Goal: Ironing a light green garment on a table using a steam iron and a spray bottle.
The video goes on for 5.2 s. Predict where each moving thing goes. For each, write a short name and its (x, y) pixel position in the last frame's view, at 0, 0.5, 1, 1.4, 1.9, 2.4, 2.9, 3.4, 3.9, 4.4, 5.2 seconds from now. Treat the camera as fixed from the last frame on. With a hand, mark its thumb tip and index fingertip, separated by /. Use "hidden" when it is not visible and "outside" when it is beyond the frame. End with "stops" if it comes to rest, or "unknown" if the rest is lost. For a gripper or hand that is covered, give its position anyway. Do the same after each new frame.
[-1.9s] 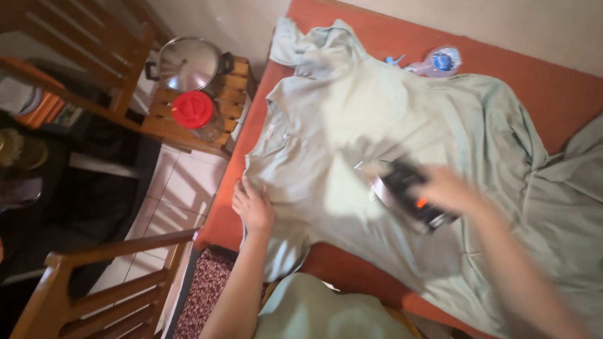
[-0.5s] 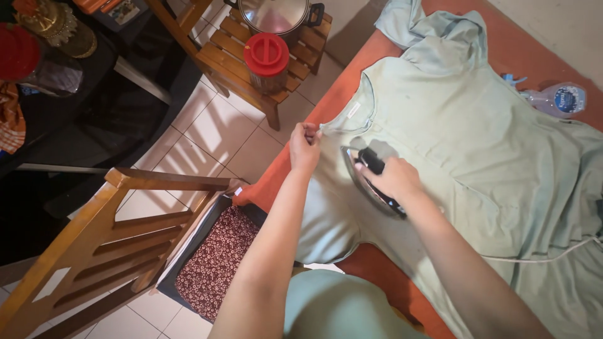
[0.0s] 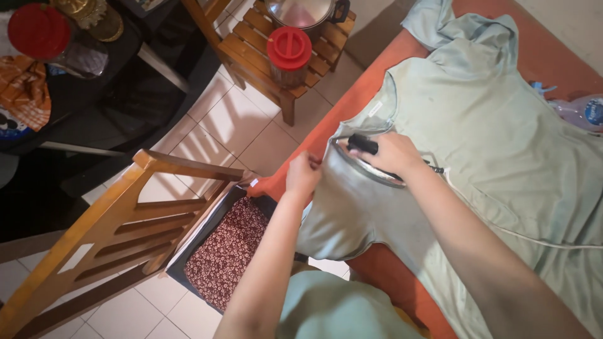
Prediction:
black electric iron: (373, 160) (367, 160) (375, 159) (345, 151) (348, 149) (346, 147) (345, 146) (347, 145) (362, 153) (406, 175) (414, 243)
left hand: (320, 166)/(316, 160) (319, 166)/(314, 162) (299, 162)/(297, 157) (295, 164)/(293, 158) (294, 166)/(293, 159) (294, 165)/(292, 157) (305, 163)/(306, 144) (306, 164)/(306, 144) (313, 162)/(313, 141) (345, 180)/(344, 153) (351, 178)/(346, 152)
right hand: (352, 155)/(368, 151) (343, 153)/(375, 154) (363, 129)/(375, 149) (347, 118)/(352, 135) (356, 113)/(357, 126) (357, 110)/(358, 123) (355, 109)/(358, 121) (357, 110)/(360, 123) (356, 120)/(366, 132) (400, 149)/(417, 153) (397, 237)/(396, 220)

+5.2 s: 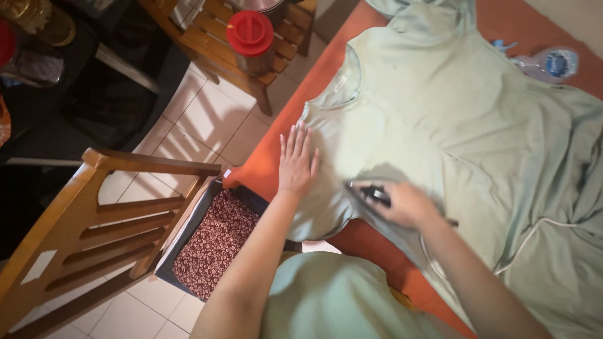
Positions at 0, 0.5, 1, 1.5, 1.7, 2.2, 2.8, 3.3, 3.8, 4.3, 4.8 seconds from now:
black electric iron: (386, 204) (445, 233) (443, 253) (439, 263) (425, 239) (465, 199) (431, 228) (401, 84) (398, 72) (394, 60) (389, 44)
light green garment: (452, 146) (452, 146) (452, 146) (452, 146) (452, 146) (452, 146) (452, 146) (452, 146) (452, 146) (425, 147) (424, 142)
left hand: (318, 152)/(309, 127) (356, 176)/(360, 151) (358, 177)/(364, 151) (357, 177)/(363, 151) (356, 177)/(360, 150) (352, 177)/(357, 150) (343, 166)/(341, 139) (307, 127)/(305, 101) (319, 56)/(313, 46) outside (356, 9)/outside
right hand: (369, 201)/(367, 186) (442, 214)/(459, 221) (430, 247)/(439, 244) (422, 258)/(428, 246) (406, 233)/(419, 227) (459, 183)/(475, 186) (415, 221)/(428, 229) (389, 67)/(405, 68) (385, 51)/(406, 57) (381, 48)/(397, 55) (377, 30)/(392, 34)

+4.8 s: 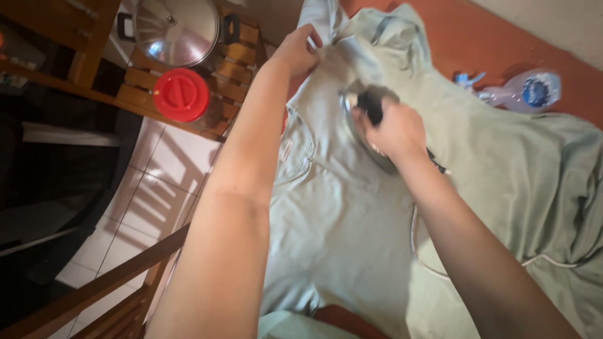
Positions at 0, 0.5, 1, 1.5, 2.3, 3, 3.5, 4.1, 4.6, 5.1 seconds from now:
black electric iron: (373, 128) (338, 94) (324, 111) (320, 114) (333, 147) (330, 141) (330, 224) (335, 205) (302, 164) (285, 155)
light green garment: (433, 202) (414, 189) (419, 193) stops
left hand: (322, 66)/(318, 49) (288, 98)/(283, 87) (263, 192)/(260, 177) (263, 200)/(256, 178) (260, 199)/(257, 180) (257, 200)/(251, 180) (254, 203)/(238, 184) (261, 251)/(256, 229) (256, 249)/(244, 228) (254, 248)/(242, 228)
right hand: (354, 116)/(374, 111) (319, 70)/(345, 65) (303, 102)/(324, 91) (297, 108)/(318, 96) (308, 132)/(334, 129) (304, 136)/(331, 123) (295, 225)/(321, 206) (300, 185)/(326, 181) (291, 121)/(297, 135) (278, 116)/(285, 127)

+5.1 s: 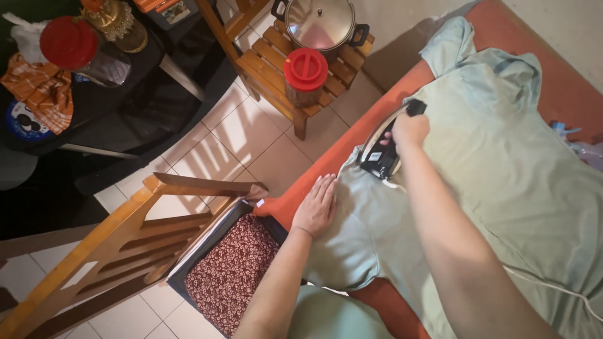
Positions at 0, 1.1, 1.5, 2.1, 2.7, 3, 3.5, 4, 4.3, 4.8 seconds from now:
black electric iron: (389, 141) (386, 186) (382, 185) (390, 198) (383, 190) (380, 192) (375, 211) (406, 286) (415, 260) (402, 159)
left hand: (335, 200)/(334, 180) (335, 198)/(333, 179) (335, 204)/(336, 185) (331, 202)/(332, 188) (330, 202)/(330, 187) (325, 202)/(329, 178) (327, 198)/(328, 178) (333, 200)/(338, 182) (337, 194)/(333, 181) (347, 174)/(355, 150)
right hand: (403, 109)/(400, 120) (372, 162)/(388, 177) (367, 166)/(383, 178) (366, 187)/(387, 188) (362, 180)/(380, 180) (358, 190)/(378, 184) (353, 213)/(367, 204) (384, 292)/(398, 286) (399, 248)/(408, 253) (418, 129)/(413, 138)

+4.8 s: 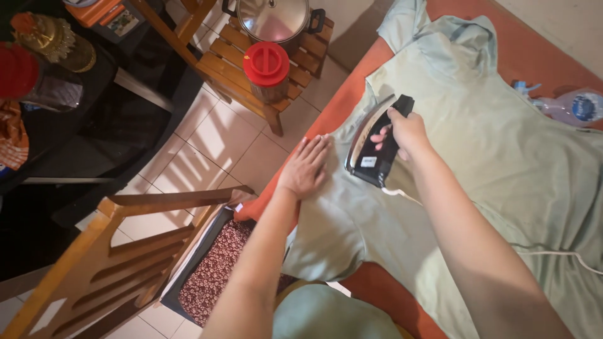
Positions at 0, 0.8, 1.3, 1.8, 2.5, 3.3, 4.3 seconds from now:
black electric iron: (378, 143) (367, 123) (405, 168) (493, 237) (417, 288) (539, 318) (554, 236)
left hand: (325, 169)/(329, 142) (321, 164)/(325, 135) (320, 163)/(326, 140) (319, 166)/(327, 143) (357, 224)/(363, 205) (414, 251)/(418, 224) (399, 206)/(398, 180)
right hand: (388, 109)/(385, 120) (379, 89)/(379, 101) (400, 141)/(411, 155) (492, 212)/(505, 229) (400, 295)/(407, 289) (540, 293)/(539, 307) (532, 218)/(541, 220)

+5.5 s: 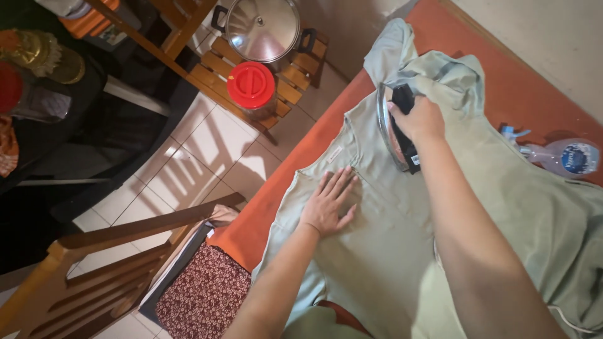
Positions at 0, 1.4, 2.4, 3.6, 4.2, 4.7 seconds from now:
black electric iron: (399, 128) (377, 151) (578, 310) outside outside hidden
light green garment: (448, 221) (448, 221) (448, 221) (448, 221) (442, 241) (436, 220)
left hand: (354, 209)/(354, 176) (356, 210)/(349, 177) (458, 265)/(467, 244) (458, 277)/(477, 253) (287, 240)/(265, 226) (295, 236)/(279, 227)
right hand: (387, 107)/(409, 108) (359, 140)/(382, 142) (579, 278)/(591, 296) (554, 322)/(562, 319) (450, 270)/(466, 263) (361, 148)/(363, 130)

